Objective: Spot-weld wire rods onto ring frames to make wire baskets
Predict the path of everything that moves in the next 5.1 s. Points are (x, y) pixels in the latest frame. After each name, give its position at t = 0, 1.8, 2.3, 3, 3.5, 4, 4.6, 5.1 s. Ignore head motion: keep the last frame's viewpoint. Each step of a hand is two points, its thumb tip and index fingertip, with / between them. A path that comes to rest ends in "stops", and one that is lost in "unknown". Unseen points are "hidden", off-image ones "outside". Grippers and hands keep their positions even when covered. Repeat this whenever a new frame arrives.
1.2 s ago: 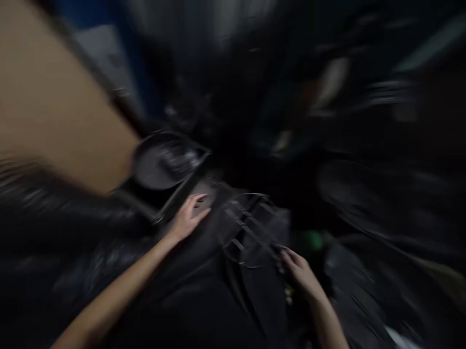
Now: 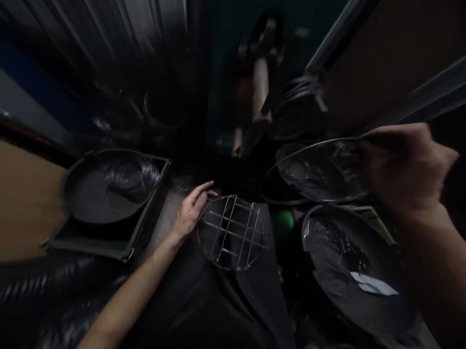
thin wire ring: hidden hidden (130, 188) (132, 185) (189, 226) hidden hidden hidden
left hand: (206, 199)/(212, 188) (163, 199)/(159, 194) (148, 200)/(143, 201) (125, 188)/(123, 192) (172, 188)/(174, 184) (219, 203)/(225, 198) stops

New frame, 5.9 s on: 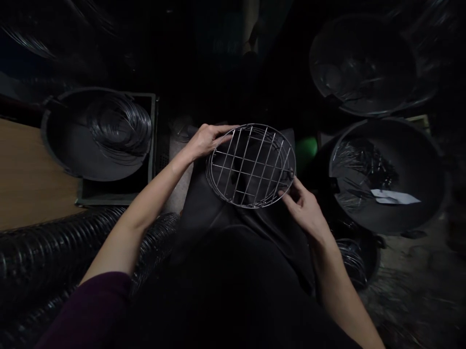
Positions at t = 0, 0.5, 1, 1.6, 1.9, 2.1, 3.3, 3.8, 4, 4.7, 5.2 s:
round wire grid basket frame: (251, 166) (254, 161) (256, 161) (256, 164) (252, 167) (247, 165) (240, 136) (235, 139) (238, 140) (239, 140) (246, 144)
short wire rods: hidden hidden hidden hidden hidden hidden hidden hidden hidden (372, 178) (362, 179)
left hand: (236, 138)/(240, 126) (236, 133)/(240, 119) (238, 133)/(240, 118) (237, 136)/(241, 128) (236, 136)/(241, 128) (232, 131)/(235, 128) (237, 152)/(248, 88) (239, 157)/(242, 107) (239, 157)/(243, 107) (237, 158)/(238, 110) (237, 163)/(237, 116)
right hand: (277, 190)/(285, 170) (284, 184)/(296, 167) (281, 185)/(290, 172) (275, 197)/(284, 183) (246, 208)/(284, 184) (241, 202)/(282, 182) (330, 183)/(332, 183) (341, 178)/(342, 178) (355, 175)/(353, 176) (353, 179)/(356, 178) (349, 175)/(352, 175)

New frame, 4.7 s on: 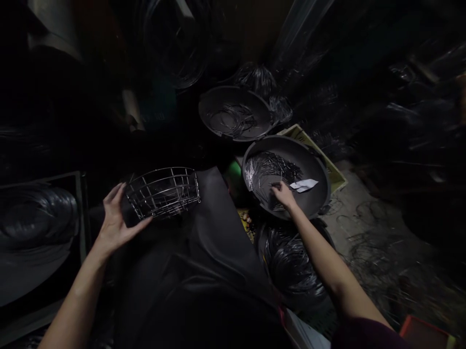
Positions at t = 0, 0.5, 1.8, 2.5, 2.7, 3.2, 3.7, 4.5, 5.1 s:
round wire grid basket frame: (163, 193) (157, 199) (129, 155) (120, 152) (121, 151) (120, 146) (115, 141) (132, 160) (124, 156)
short wire rods: (280, 182) (261, 191) (123, 157) (120, 148) (137, 157) (172, 176) (201, 193) (132, 158) (125, 148)
left hand: (150, 217)/(120, 185) (149, 222)/(129, 186) (121, 182)/(112, 148) (114, 172)/(103, 138) (114, 166)/(102, 133) (111, 147)/(99, 115) (102, 169)/(60, 140) (127, 179)/(114, 151) (122, 169)/(106, 140)
right hand: (270, 188)/(272, 186) (253, 192)/(256, 190) (137, 171)/(119, 166) (134, 162)/(121, 156) (136, 150)/(139, 148) (125, 126)/(140, 130) (198, 190)/(200, 187) (144, 172)/(133, 163) (136, 161)/(128, 154)

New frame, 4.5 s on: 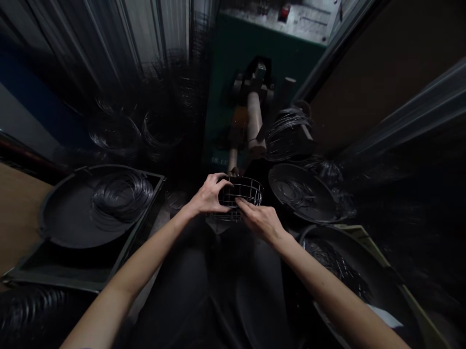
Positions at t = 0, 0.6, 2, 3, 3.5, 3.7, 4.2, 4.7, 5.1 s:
round wire grid basket frame: (239, 198) (235, 192) (231, 175) (231, 171) (230, 196) (228, 202) (230, 203) (238, 208) (237, 200)
short wire rods: hidden hidden hidden (324, 285) (331, 261) (336, 248) (304, 250) (241, 214) (236, 200)
left hand: (228, 208)/(233, 187) (229, 200)/(232, 178) (216, 191)/(205, 161) (215, 194)/(205, 160) (215, 210)/(206, 175) (216, 215)/(215, 183) (220, 215)/(223, 185) (224, 222)/(235, 200) (223, 212)/(230, 189)
right hand: (242, 210)/(235, 198) (241, 199)/(235, 190) (302, 261)/(305, 267) (324, 277)/(327, 279) unknown

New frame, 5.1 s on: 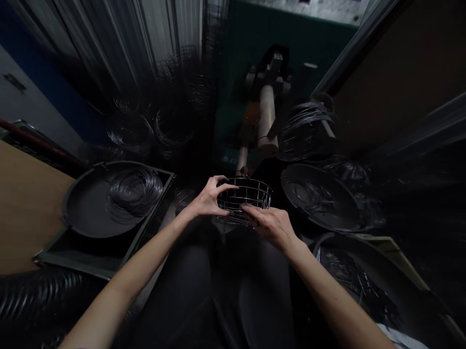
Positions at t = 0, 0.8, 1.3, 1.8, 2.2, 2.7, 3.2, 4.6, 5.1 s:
round wire grid basket frame: (244, 201) (242, 192) (240, 191) (241, 180) (238, 178) (236, 202) (245, 199) (241, 189) (240, 178)
short wire rods: (243, 202) (244, 188) (256, 214) (267, 240) (277, 262) (240, 211) (243, 197) hidden hidden
left hand: (229, 213)/(237, 189) (230, 202)/(238, 178) (233, 194)/(238, 171) (236, 180)/(238, 159) (221, 190)/(208, 161) (229, 215)/(234, 187) (236, 208)/(237, 189) (229, 189)/(231, 159) (228, 185)/(224, 150)
right hand: (249, 213)/(240, 207) (250, 201)/(242, 194) (258, 192)/(255, 192) (258, 174)/(258, 176) (277, 261)/(272, 265) (241, 214)/(239, 215) (248, 211)/(240, 201) (257, 187)/(255, 188) (292, 209)/(290, 202)

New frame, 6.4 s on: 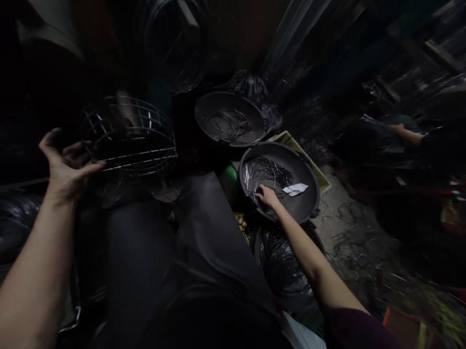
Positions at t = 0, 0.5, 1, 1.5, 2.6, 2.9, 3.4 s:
round wire grid basket frame: (131, 138) (132, 178) (133, 173) (128, 163) (118, 147) (114, 155) (127, 177)
short wire rods: (258, 192) (179, 188) (133, 171) (128, 157) (165, 136) (170, 203) (125, 177)
left hand: (109, 178)/(62, 133) (130, 198)/(116, 170) (131, 193)/(118, 162) (125, 178)/(110, 146) (108, 162)/(68, 115) (97, 177)/(50, 145) (125, 196)/(111, 169)
right hand: (258, 192)/(259, 188) (190, 198)/(190, 194) (145, 185)/(136, 179) (138, 168)/(131, 165) (163, 129)/(165, 139) (165, 193)/(170, 185) (130, 185)/(130, 179)

